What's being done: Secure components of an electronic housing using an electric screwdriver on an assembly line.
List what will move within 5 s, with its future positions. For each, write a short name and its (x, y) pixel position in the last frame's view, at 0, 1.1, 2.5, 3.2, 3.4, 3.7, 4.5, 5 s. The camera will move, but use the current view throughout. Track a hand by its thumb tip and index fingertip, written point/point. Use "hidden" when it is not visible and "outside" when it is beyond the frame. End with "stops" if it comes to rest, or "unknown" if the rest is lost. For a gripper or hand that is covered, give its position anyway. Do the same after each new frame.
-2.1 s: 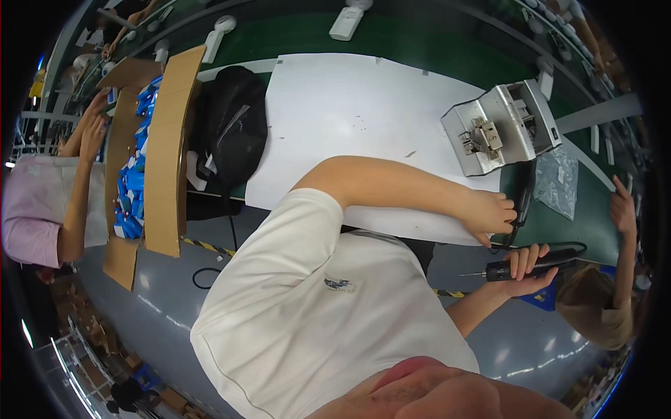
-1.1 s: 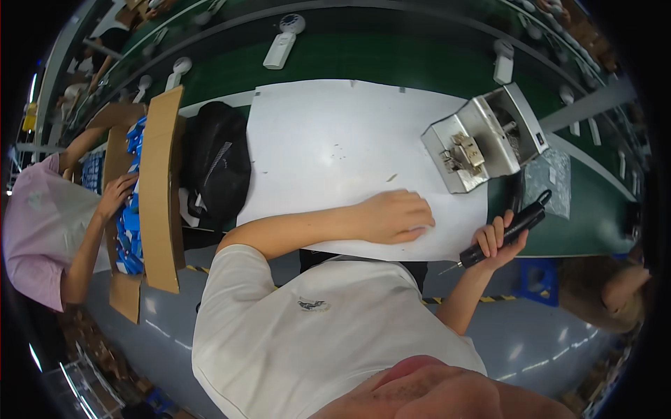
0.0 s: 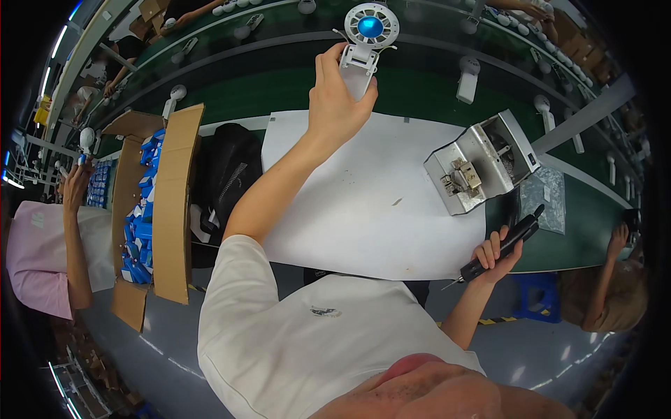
black electric screwdriver: (503, 245) (501, 246) (475, 181) (471, 186) (472, 186) (466, 184) (528, 206) (476, 201)
white handheld fan housing: (364, 50) (214, 97) stops
white handheld fan housing: (468, 80) (440, 66) (405, 181) stops
left hand: (375, 83)/(345, 47) (433, 80)/(415, 58) (401, 161)/(420, 168) (391, 156)/(421, 173) (392, 157)/(421, 172) (394, 158)/(419, 173) (408, 173)/(417, 180) (401, 163)/(419, 178)
right hand: (519, 241)/(505, 236) (514, 239)/(501, 237) (477, 185)/(466, 159) (472, 195)/(462, 166) (468, 195)/(462, 165) (462, 189)/(457, 163) (502, 183)/(512, 169) (472, 199)/(471, 177)

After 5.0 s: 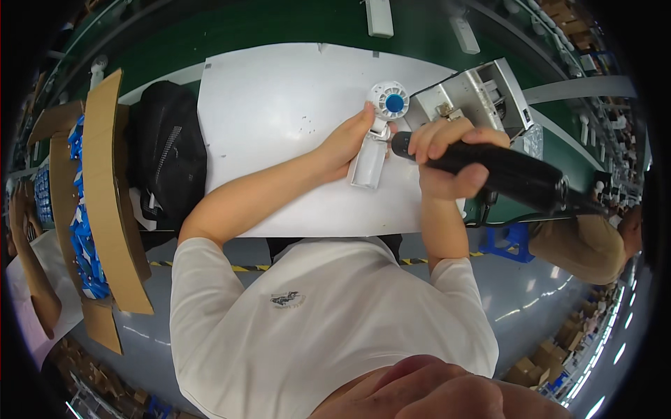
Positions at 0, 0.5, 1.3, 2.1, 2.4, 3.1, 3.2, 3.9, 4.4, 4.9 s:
black electric screwdriver: (484, 168) (462, 132) (522, 159) (523, 182) (520, 185) (487, 170) (479, 162) (462, 147) (520, 144) (458, 141)
white handheld fan housing: (377, 134) (377, 139) (382, 136) (213, 1) (200, 22) stops
white handheld fan housing: (380, 16) (380, 16) (380, 16) (380, 16) outside (375, 141) (378, 143) (381, 144) (377, 142) (374, 144)
left hand: (371, 104)/(392, 121) (371, 102)/(396, 124) (374, 105)/(397, 122) (221, 10)/(198, 0) outside (374, 113)/(389, 122) (374, 112)/(390, 122) (378, 115)/(393, 123) stops
right hand: (481, 166)/(477, 135) (460, 132)/(444, 108) (515, 133)/(514, 117) (519, 186)/(510, 151) (511, 191)/(502, 154) (496, 193)/(479, 143) (480, 174)/(471, 133) (462, 149)/(435, 120) (516, 131)/(502, 105) (459, 140)/(441, 116)

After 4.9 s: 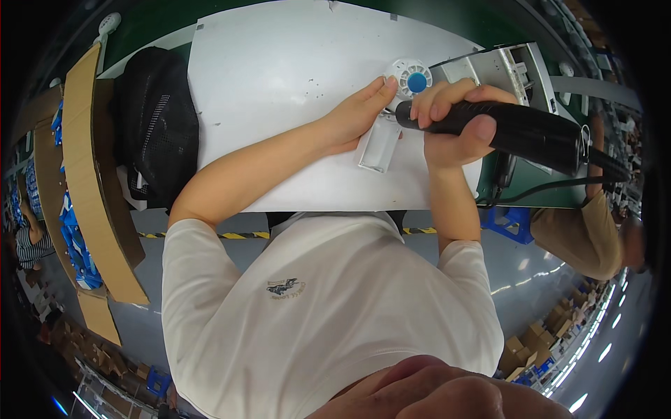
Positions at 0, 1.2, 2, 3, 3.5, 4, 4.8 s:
black electric screwdriver: (495, 128) (531, 162) (549, 195) (544, 181) (538, 196) (477, 128) (545, 143)
white handheld fan housing: (390, 115) outside outside stops
white handheld fan housing: hidden hidden (621, 142) (533, 30) (429, 105) (372, 108) (379, 106)
left hand: (390, 79)/(410, 97) outside (352, 46)/(370, 37) (491, 17)/(482, 4) (379, 60)/(386, 66) (380, 80)/(392, 83) (380, 80)/(393, 85)
right hand: (498, 128)/(475, 95) (551, 163)/(533, 134) (537, 180)/(549, 161) (525, 164)/(547, 158) (549, 214)/(548, 158) (490, 130)/(489, 98) (556, 137)/(551, 105)

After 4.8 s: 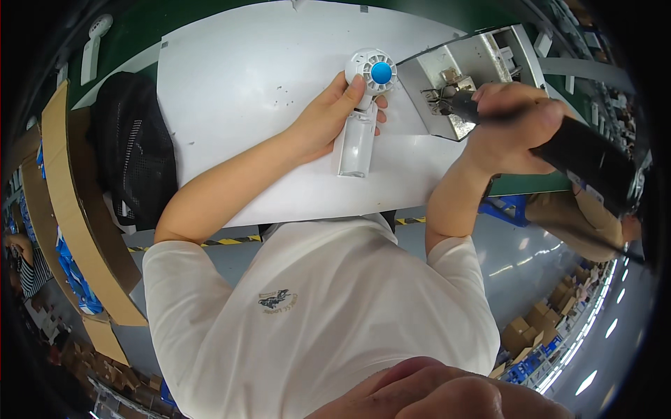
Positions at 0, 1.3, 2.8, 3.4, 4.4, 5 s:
black electric screwdriver: (550, 141) (557, 167) (523, 162) (541, 201) (521, 194) (542, 202)
white handheld fan housing: (364, 111) (363, 117) (138, 11) stops
white handheld fan housing: hidden hidden (526, 2) (420, 109) outside hidden
white handheld fan housing: (528, 23) (528, 23) (528, 23) (528, 23) (528, 23) outside
left hand: (363, 78)/(378, 81) (364, 78)/(380, 82) (458, 1)/outside (333, 45)/(347, 55) outside (465, 1)/outside
right hand: (562, 135)/(555, 98) (571, 154)/(551, 114) (475, 153)/(498, 126) (545, 233)/(551, 153) (531, 230)/(529, 166) (536, 238)/(535, 174)

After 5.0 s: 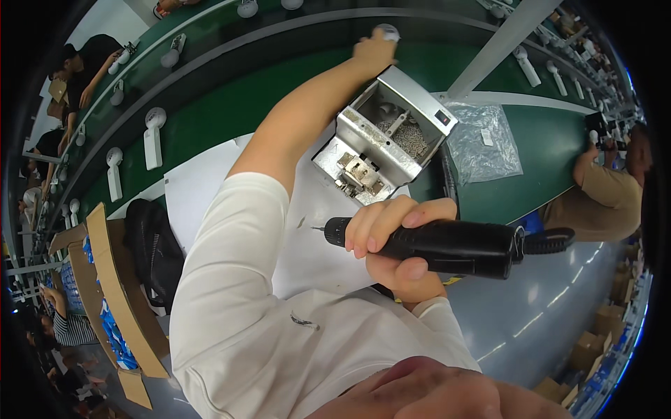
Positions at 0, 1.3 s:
black electric screwdriver: (425, 243) (342, 204)
white handheld fan housing: (386, 40) (285, 210)
left hand: (396, 61)/(391, 47) (297, 182)/(315, 179)
right hand: (420, 279)/(414, 219) (355, 198)/(338, 171)

